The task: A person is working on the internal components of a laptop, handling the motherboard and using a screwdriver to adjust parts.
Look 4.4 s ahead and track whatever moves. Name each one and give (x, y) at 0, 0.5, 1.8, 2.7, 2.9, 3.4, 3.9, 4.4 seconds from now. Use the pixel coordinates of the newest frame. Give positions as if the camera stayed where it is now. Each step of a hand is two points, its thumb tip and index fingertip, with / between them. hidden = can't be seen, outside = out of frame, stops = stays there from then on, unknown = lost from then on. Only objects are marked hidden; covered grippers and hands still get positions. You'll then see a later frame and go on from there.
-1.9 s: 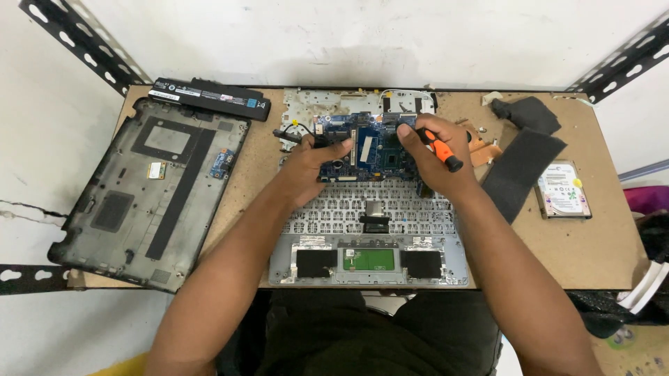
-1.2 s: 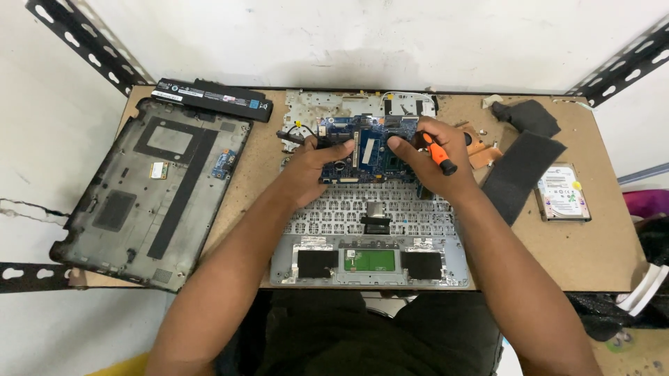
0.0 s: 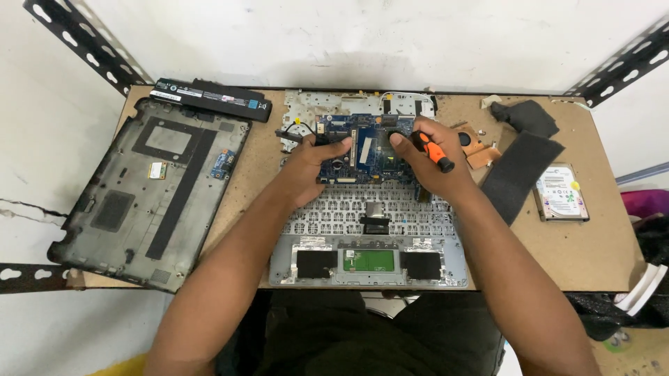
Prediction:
left hand: (362, 138)/(340, 138) (365, 141)/(343, 140) (350, 132)/(334, 141) (351, 131)/(337, 133) (350, 132)/(340, 131) (357, 130)/(345, 130) (345, 134)/(339, 136) (349, 132)/(344, 129)
right hand: (394, 133)/(414, 154) (403, 127)/(416, 154) (414, 117)/(397, 125) (408, 123)/(397, 129) (405, 126)/(397, 127) (388, 151)/(399, 134) stops

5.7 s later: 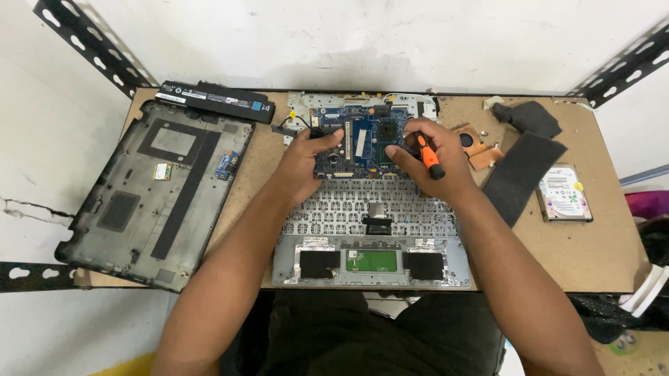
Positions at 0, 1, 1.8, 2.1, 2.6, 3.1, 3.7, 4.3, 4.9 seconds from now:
blue laptop motherboard: (367, 142) (367, 141) (367, 142) (369, 142) (369, 142) (368, 142) (374, 169) (377, 207) (374, 172)
orange and black screwdriver: (428, 155) (430, 154) (429, 154) (429, 153) (428, 153) (425, 155) (437, 199) (445, 244) (441, 192)
left hand: (351, 131)/(347, 129) (349, 137)/(342, 127) (348, 146)/(342, 129) (347, 146)/(345, 134) (345, 144)/(345, 133) (345, 143)/(342, 129) (354, 157)/(340, 149) (353, 197)/(347, 189) (348, 163)/(342, 160)
right hand: (394, 146)/(403, 135) (392, 153)/(404, 139) (393, 152)/(405, 140) (393, 153)/(406, 140) (394, 152)/(406, 142) (390, 151)/(404, 139) (398, 193)/(413, 175) (401, 235)/(423, 212) (402, 190)/(413, 171)

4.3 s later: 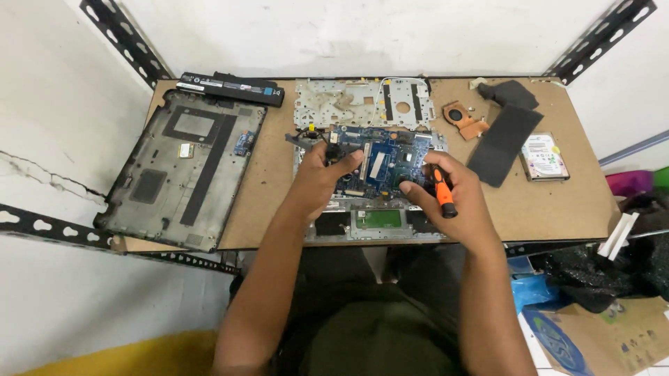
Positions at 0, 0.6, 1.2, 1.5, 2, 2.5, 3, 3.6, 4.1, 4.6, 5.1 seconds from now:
blue laptop motherboard: (383, 164) (379, 134) (373, 94) (374, 95) (381, 99) (381, 100) (378, 102) (376, 102) (378, 102) (377, 102) (382, 99)
orange and black screwdriver: (442, 191) (436, 148) (425, 106) (432, 108) (437, 110) (437, 113) (434, 116) (434, 117) (433, 116) (435, 114) (440, 107)
left hand: (363, 153)/(356, 151) (357, 124)/(350, 126) (342, 97)/(333, 83) (343, 99)/(342, 93) (341, 105)/(345, 97) (345, 116)/(343, 101) (347, 115)/(346, 98) (346, 116)/(345, 97) (347, 119)/(347, 99) (352, 120)/(349, 103) (353, 116)/(353, 102)
right hand: (405, 187)/(422, 167) (403, 149)/(411, 133) (393, 107)/(404, 90) (398, 104)/(403, 85) (405, 102)/(413, 84) (407, 102)/(417, 85) (404, 105)/(414, 86) (402, 106)/(412, 88) (404, 105)/(413, 88) (404, 104)/(415, 83) (408, 97)/(421, 79)

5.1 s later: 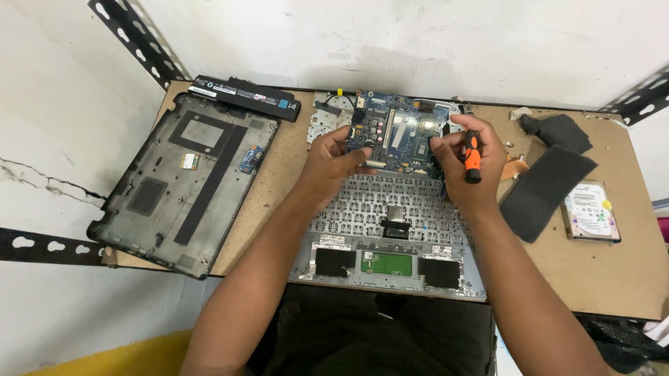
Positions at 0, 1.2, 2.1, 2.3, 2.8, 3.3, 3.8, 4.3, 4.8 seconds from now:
blue laptop motherboard: (405, 135) (407, 132) (396, 143) (394, 145) (390, 138) (367, 121) stops
orange and black screwdriver: (471, 153) (476, 153) (464, 158) (463, 159) (467, 154) (477, 149) (468, 153) (474, 147) (483, 145)
left hand: (368, 151)/(370, 134) (360, 146)/(360, 134) (366, 137)/(367, 134) (368, 140)/(367, 133) (363, 136)/(365, 129) (338, 119)/(334, 113) (327, 121)/(325, 107) (328, 119)/(322, 95) (327, 107)/(329, 96)
right hand: (434, 136)/(453, 117) (439, 132)/(457, 122) (424, 142)/(440, 126) (425, 143)/(439, 129) (432, 137)/(446, 120) (443, 135)/(462, 115) (418, 158)/(451, 118) (426, 168)/(451, 112) (438, 168)/(457, 110)

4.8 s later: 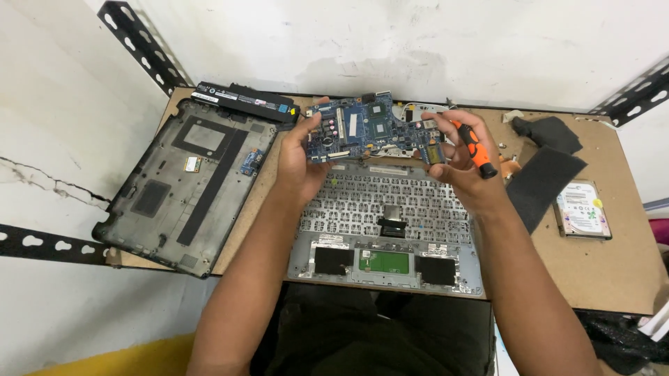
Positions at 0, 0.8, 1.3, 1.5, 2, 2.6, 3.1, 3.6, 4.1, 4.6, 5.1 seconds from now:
blue laptop motherboard: (362, 127) (364, 123) (360, 124) (362, 127) (372, 123) (378, 114) (379, 115) (380, 116) (373, 116) stops
orange and black screwdriver: (473, 144) (471, 144) (469, 146) (471, 148) (476, 154) (478, 155) (473, 152) (472, 152) (460, 155) stops
left hand: (323, 110)/(325, 100) (350, 143)/(321, 101) (329, 126)/(332, 118) (325, 124)/(330, 118) (334, 124)/(311, 102) (349, 131)/(330, 113) (334, 128)/(326, 113) (343, 133)/(322, 111) (344, 136)/(319, 118) (345, 135)/(319, 116) (348, 138)/(326, 120)
right hand: (430, 167)/(448, 112) (443, 151)/(446, 117) (439, 154)/(444, 118) (432, 152)/(443, 124) (446, 136)/(448, 133) (452, 130)/(456, 126) (447, 129)/(449, 129) (446, 130)/(450, 129) (433, 137)/(435, 135) stops

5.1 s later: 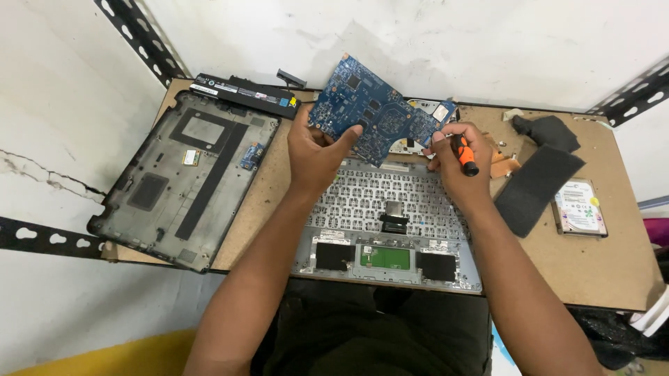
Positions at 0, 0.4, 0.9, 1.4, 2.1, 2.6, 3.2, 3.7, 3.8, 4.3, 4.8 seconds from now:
blue laptop motherboard: (376, 112) (383, 114) (377, 114) (373, 124) stops
orange and black screwdriver: (464, 153) (484, 151) (480, 154) (525, 127) (434, 147) (431, 145) stops
left hand: (352, 133)/(330, 114) (356, 131)/(327, 108) (350, 123)/(336, 111) (347, 127)/(326, 124) (350, 134)/(342, 119) (348, 131)/(346, 118) (353, 125)/(349, 111) (353, 133)/(350, 116) (350, 134)/(348, 118) (361, 126)/(358, 109) (355, 133)/(351, 112)
right hand: (436, 134)/(440, 133) (461, 121)/(451, 137) (448, 128)/(447, 135) (523, 115)/(523, 121) (427, 150)/(417, 136) (427, 147)/(415, 135) (430, 153)/(412, 134) (428, 150)/(410, 134) (428, 150)/(412, 133) (425, 152)/(413, 130) (423, 155)/(413, 131)

